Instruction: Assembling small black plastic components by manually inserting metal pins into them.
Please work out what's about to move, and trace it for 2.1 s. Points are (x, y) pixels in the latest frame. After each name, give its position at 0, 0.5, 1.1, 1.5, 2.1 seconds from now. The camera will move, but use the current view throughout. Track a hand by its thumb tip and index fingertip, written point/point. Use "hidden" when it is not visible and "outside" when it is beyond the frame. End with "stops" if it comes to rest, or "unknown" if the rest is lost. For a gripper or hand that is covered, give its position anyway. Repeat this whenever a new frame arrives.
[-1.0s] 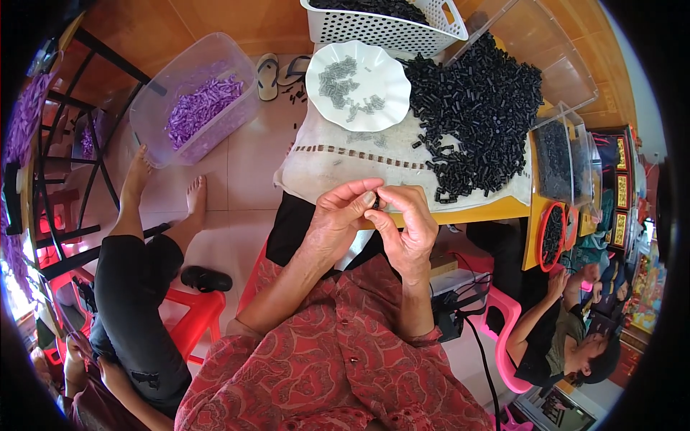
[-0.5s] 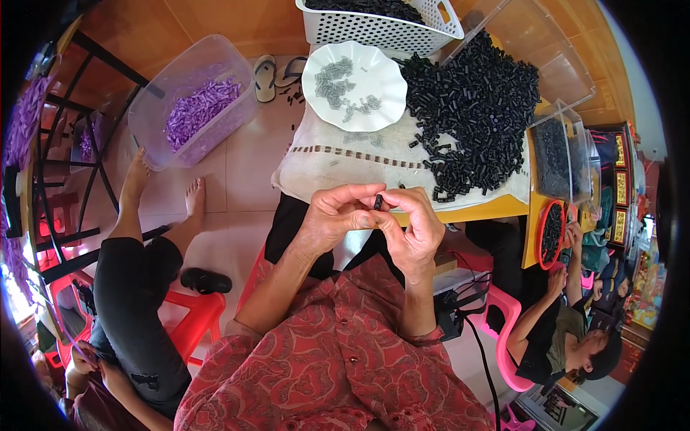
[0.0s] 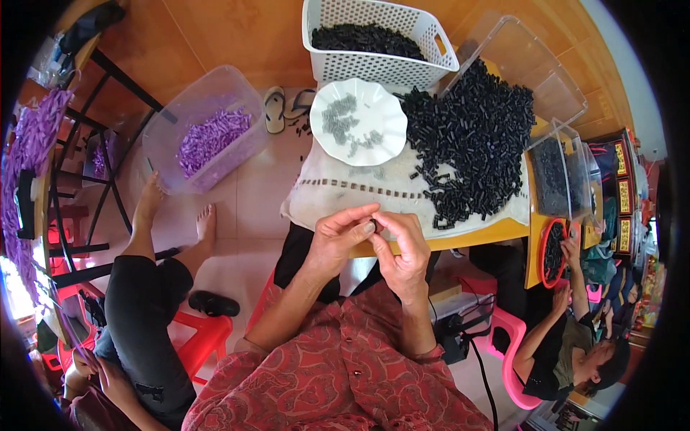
left hand: (368, 228)/(375, 207) (358, 98)/(361, 93) (378, 149)/(380, 142) (372, 212)/(376, 205) (367, 209)/(369, 202)
right hand: (375, 235)/(384, 216) (375, 236)/(382, 220) (423, 217)/(427, 213) (428, 186)/(432, 187) (422, 182)/(429, 181)

